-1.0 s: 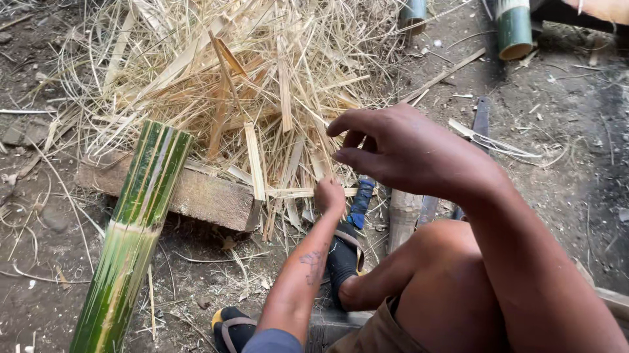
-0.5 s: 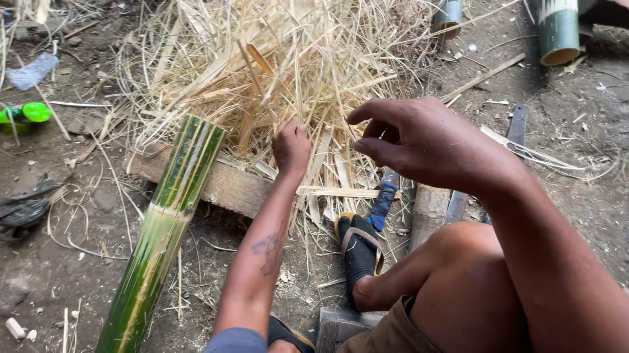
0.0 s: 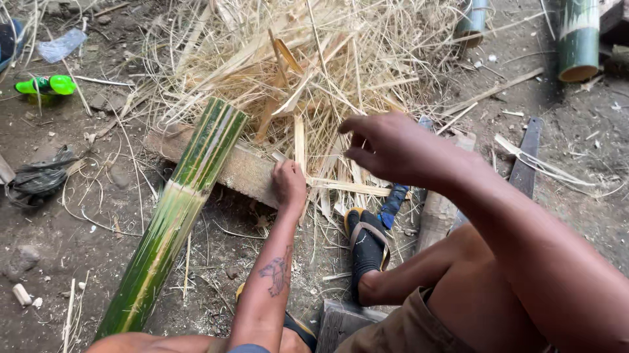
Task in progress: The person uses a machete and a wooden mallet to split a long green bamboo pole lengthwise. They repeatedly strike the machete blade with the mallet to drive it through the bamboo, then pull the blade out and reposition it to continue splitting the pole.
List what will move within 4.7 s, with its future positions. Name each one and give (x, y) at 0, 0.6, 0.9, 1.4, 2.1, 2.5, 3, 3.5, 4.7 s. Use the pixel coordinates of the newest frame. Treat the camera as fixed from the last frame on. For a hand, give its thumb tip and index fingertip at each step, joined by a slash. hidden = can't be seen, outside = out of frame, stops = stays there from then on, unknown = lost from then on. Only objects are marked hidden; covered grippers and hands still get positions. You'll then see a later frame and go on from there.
long green bamboo pole: (162, 240) (162, 240) (162, 240) (162, 240) (162, 240) (162, 240) (44, 330) (104, 304) (67, 300)
blue pen: hidden hidden hidden (482, 137) (467, 137) (387, 125) (191, 156) (202, 159) (179, 152)
left hand: (297, 161)/(290, 158) (359, 143)/(356, 133) (382, 175)/(381, 166) (434, 161)/(444, 145) (450, 145)/(456, 130) (344, 111)/(351, 103) (200, 217)/(154, 191) (211, 239)/(195, 214) (201, 231)/(164, 206)
right hand: (348, 149)/(341, 128) (411, 127)/(406, 123) (403, 194)/(400, 193) (469, 163)/(466, 164) (459, 147)/(464, 150) (381, 132)/(379, 122) (195, 167)/(210, 165) (191, 172)/(194, 164) (177, 168)/(178, 170)

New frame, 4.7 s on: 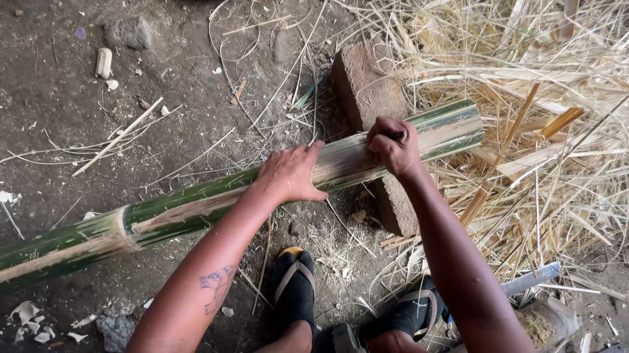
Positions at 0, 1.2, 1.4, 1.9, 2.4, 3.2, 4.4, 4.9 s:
blue pen: (393, 135) (401, 119) (399, 137) (391, 149) (406, 145) (398, 143) (393, 134) (397, 139)
left hand: (323, 205)/(315, 146) (333, 198)/(326, 129) (333, 204)/(324, 157) (333, 206)/(320, 163) (333, 200)/(323, 164) (333, 197)/(323, 149) (337, 199)/(324, 145) (334, 198)/(320, 159)
right hand: (377, 146)/(374, 148) (384, 118)/(389, 116) (381, 133)/(386, 132) (377, 148)/(377, 150) (387, 148)/(384, 151) (383, 141)/(381, 145) (377, 133)/(379, 140) (382, 137)/(382, 141)

